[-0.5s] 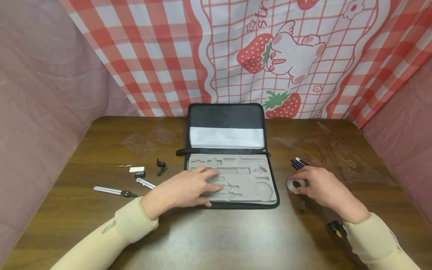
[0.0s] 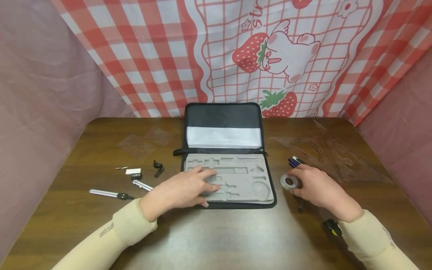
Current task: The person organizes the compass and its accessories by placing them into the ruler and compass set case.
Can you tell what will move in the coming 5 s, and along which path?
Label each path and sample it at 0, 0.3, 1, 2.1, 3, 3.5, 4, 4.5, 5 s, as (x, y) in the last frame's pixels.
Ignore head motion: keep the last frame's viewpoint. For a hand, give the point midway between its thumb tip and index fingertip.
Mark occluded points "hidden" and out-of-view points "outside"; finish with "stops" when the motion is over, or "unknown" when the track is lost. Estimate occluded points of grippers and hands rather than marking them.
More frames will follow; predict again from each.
white tape roll: (290, 181) (288, 183) (268, 187) (260, 190) stops
left hand: (219, 196) (218, 196) (229, 195) unknown
right hand: (292, 185) (288, 185) (270, 189) (264, 193) (270, 195) stops

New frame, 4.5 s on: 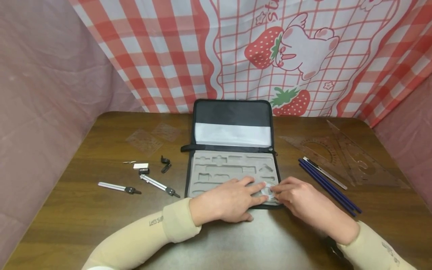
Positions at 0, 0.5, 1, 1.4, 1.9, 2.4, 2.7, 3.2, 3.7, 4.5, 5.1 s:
small dark lead tube: hidden hidden (310, 210) (309, 208) (293, 182) (271, 175) (267, 177) stops
right hand: (278, 197) (279, 196) (308, 201) (311, 210) (293, 185) (274, 176) (272, 176) (273, 177) (273, 178) (281, 179) (281, 179)

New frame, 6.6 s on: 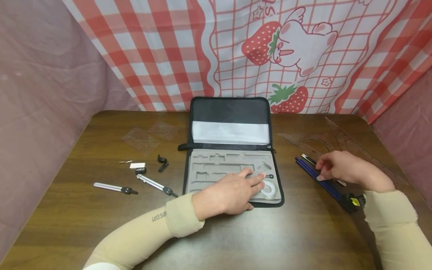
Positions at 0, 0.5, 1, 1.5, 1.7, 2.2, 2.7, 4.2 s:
blue pencil: (327, 181) (324, 179) (325, 178) (325, 168) (303, 170) (241, 162) (229, 162) (225, 165)
left hand: (264, 195) (263, 196) (263, 196) (261, 193) (254, 171) (230, 162) (209, 160) (201, 164)
right hand: (319, 173) (316, 176) (317, 176) (309, 165) (288, 168) (242, 165) (244, 167) (249, 165)

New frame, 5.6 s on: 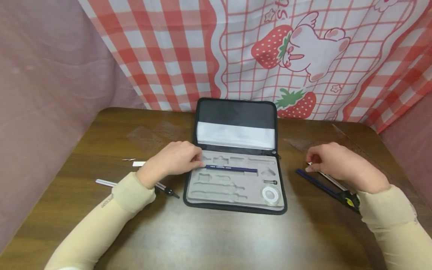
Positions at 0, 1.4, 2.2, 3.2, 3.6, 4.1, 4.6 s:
blue pencil: (329, 188) (304, 169) (229, 167) stops
right hand: (309, 167) (296, 170) (230, 169) (234, 166) (240, 169) (240, 169) unknown

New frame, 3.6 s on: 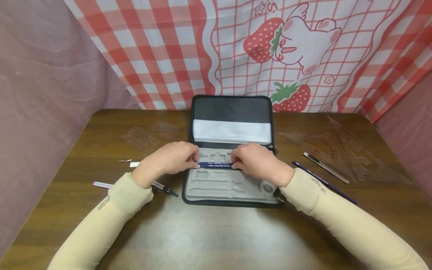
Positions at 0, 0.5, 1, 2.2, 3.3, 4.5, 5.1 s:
blue pencil: (324, 182) (324, 182) hidden (321, 182) (226, 167) stops

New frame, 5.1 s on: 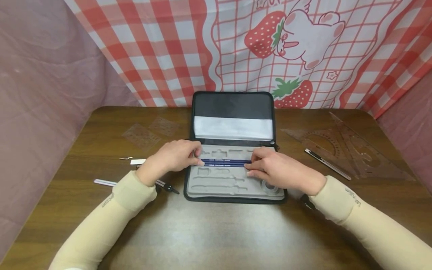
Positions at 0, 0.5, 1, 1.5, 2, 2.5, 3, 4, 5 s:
silver utility knife: (327, 164) (328, 165) (328, 165) (328, 166) (319, 154) (264, 146) (252, 152) stops
left hand: (204, 160) (203, 160) (203, 161) (204, 162) (203, 163) (208, 156) (233, 163) (240, 168) (240, 164)
right hand: (251, 171) (273, 159) (328, 163) (332, 165) (322, 155) (273, 148) (258, 153) (273, 152) (272, 150)

